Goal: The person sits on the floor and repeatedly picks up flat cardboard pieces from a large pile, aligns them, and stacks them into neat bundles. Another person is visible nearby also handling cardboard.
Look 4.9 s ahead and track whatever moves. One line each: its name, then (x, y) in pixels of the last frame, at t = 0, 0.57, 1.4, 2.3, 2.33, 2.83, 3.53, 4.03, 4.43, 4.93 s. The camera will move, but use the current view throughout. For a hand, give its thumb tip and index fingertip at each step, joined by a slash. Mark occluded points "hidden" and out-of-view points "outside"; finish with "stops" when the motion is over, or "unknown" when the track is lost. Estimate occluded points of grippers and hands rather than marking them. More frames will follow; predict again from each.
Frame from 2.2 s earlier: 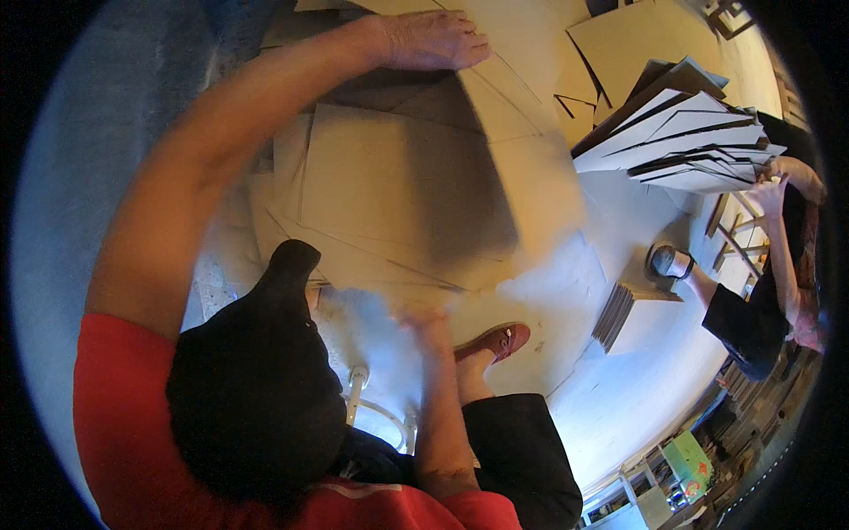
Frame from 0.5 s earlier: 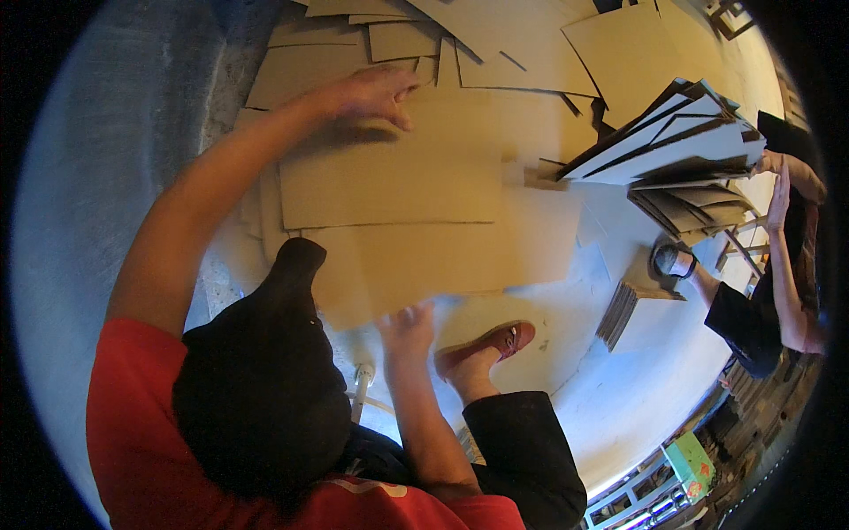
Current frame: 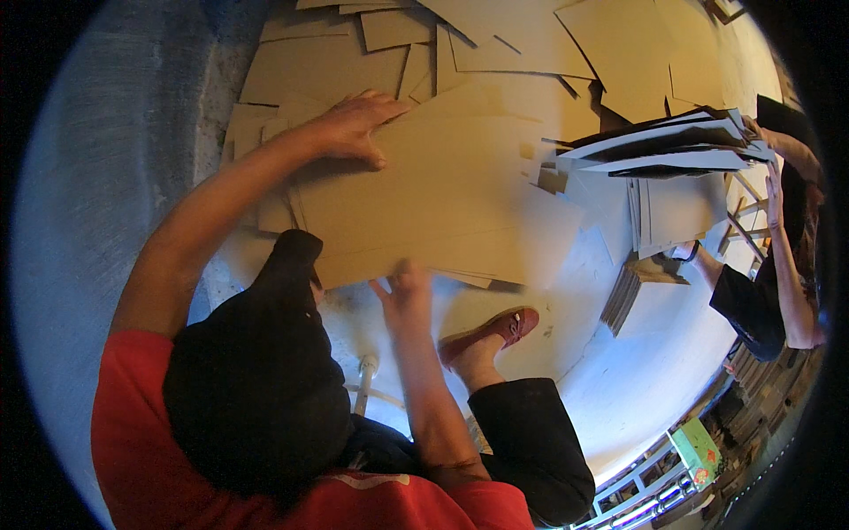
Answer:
bundle of brown cardboard sheets: (424, 199) (414, 199) (403, 233) (406, 245) (403, 245) (404, 217) (402, 229) (406, 224) (402, 225) (407, 234)
flat brown cardboard sheet: (511, 99) (511, 99) (510, 98) (477, 62) (470, 57) (406, 169) hidden hidden hidden hidden
flat brown cardboard sheet: hidden hidden hidden hidden hidden (476, 78) (478, 111) (404, 48) (401, 212) hidden
left hand: (378, 172)/(410, 105) (346, 175)/(390, 127) (356, 217)/(404, 166) (370, 227)/(415, 170) (371, 224)/(408, 160) (290, 153)/(293, 132) (434, 83)/(416, 85) (252, 58)/(243, 75) (318, 134)/(316, 76) (344, 237)/(363, 189)
right hand: (411, 260)/(407, 250) (533, 293)/(521, 287) (542, 143)/(552, 158) (512, 78)/(517, 80) (507, 76)/(512, 78) (378, 229)/(373, 223) (354, 299)/(352, 294) (364, 278)/(357, 265) (363, 292)/(367, 274) (373, 289)/(368, 276)

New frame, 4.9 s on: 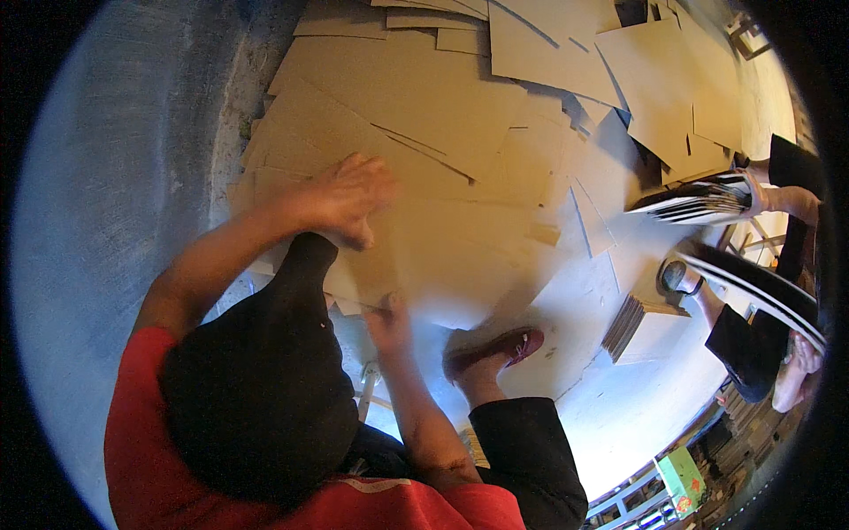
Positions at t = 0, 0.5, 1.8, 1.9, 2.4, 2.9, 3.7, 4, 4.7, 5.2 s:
bundle of brown cardboard sheets: (424, 245) (420, 232) (633, 387) (623, 395) (577, 370) (556, 352) (560, 352) (569, 366) (607, 319) (699, 362)
left hand: (362, 242)/(385, 195) (350, 211)/(385, 161) (586, 320)/(639, 318) (585, 346)/(628, 347) (580, 368)/(593, 368) (549, 338)/(577, 339) (553, 329)/(568, 326) (564, 343)/(580, 348) (620, 311)/(628, 310) (637, 354)/(659, 338)
right hand: (384, 296)/(380, 282) (376, 288)/(375, 279) (641, 445)/(642, 426) (676, 455)/(678, 434) (597, 445)/(603, 418) (585, 409)/(586, 385) (546, 375)/(586, 366) (566, 386)/(577, 379) (591, 332)/(609, 325) (633, 393)/(653, 385)

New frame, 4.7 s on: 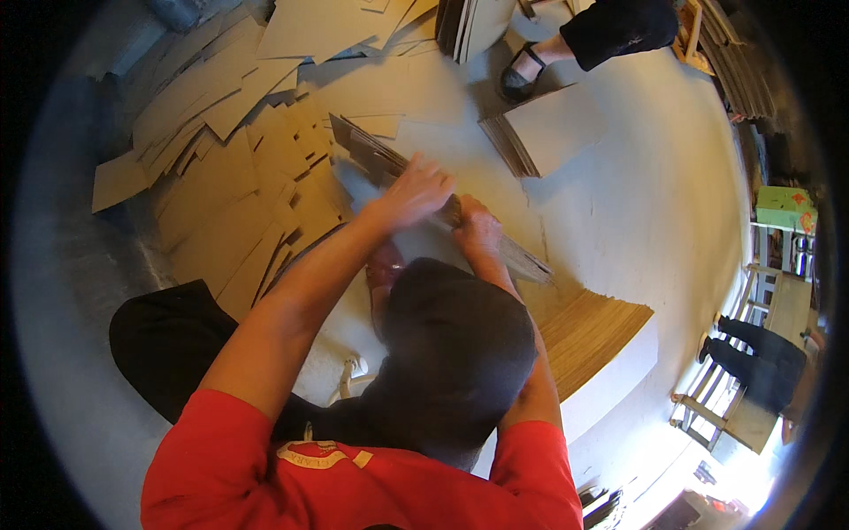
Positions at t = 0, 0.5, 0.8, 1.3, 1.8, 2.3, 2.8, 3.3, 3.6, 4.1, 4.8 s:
bundle of brown cardboard sheets: (444, 205) (530, 120) (519, 128) (500, 152) (504, 184) (455, 203) (469, 201) (466, 205) (474, 214) (464, 228) (459, 220)
left hand: (435, 192)/(443, 182) (443, 210)/(451, 173) (438, 211)/(444, 174) (439, 216)/(446, 161) (437, 219)/(444, 169) (436, 218)/(442, 169) (441, 223)/(451, 180) (431, 218)/(438, 179) (446, 206)/(461, 178) (452, 213)/(465, 207) (459, 217)/(489, 200)
right hand: (458, 224)/(462, 203) (509, 230)/(524, 200) (498, 232)/(515, 204) (493, 233)/(511, 210) (513, 261)/(558, 224) (473, 252)/(496, 179) (494, 247)/(504, 201) (493, 250)/(513, 212) (519, 269)/(552, 247) (510, 268)/(542, 239) (485, 272)/(506, 236)

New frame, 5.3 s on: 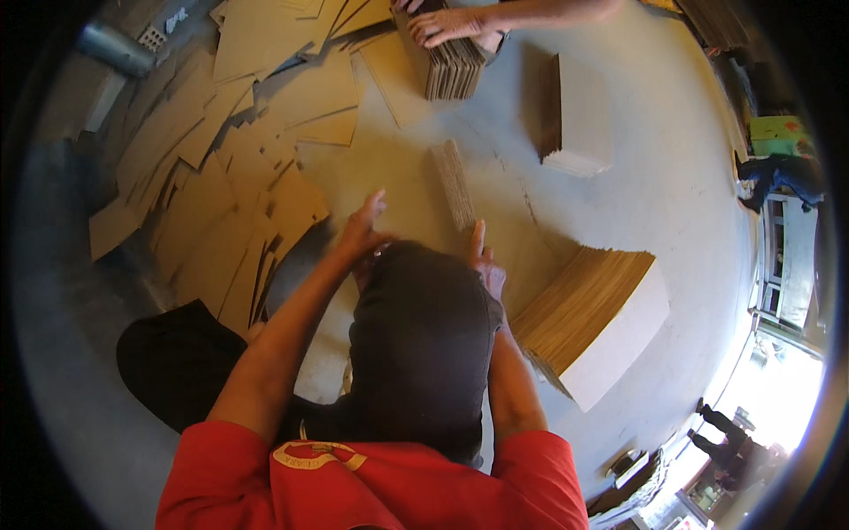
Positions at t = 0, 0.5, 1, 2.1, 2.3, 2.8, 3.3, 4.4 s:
bundle of brown cardboard sheets: (438, 205) (461, 162) (453, 197) (650, 329) (632, 332) (625, 330) (631, 310) hidden
left hand: (396, 235)/(381, 189) (416, 180)/(424, 133) (412, 202)/(423, 167) (488, 379)/(544, 318) (489, 375)/(523, 324) (493, 371)/(521, 324) (430, 322)/(462, 237) (246, 315)/(234, 299)
right hand: (472, 262)/(488, 222) (466, 238)/(490, 213) (451, 238)/(466, 219) (655, 370)/(657, 358) (641, 369)/(640, 366) (634, 364)/(630, 365) (630, 348)/(632, 350) (274, 262)/(275, 263)

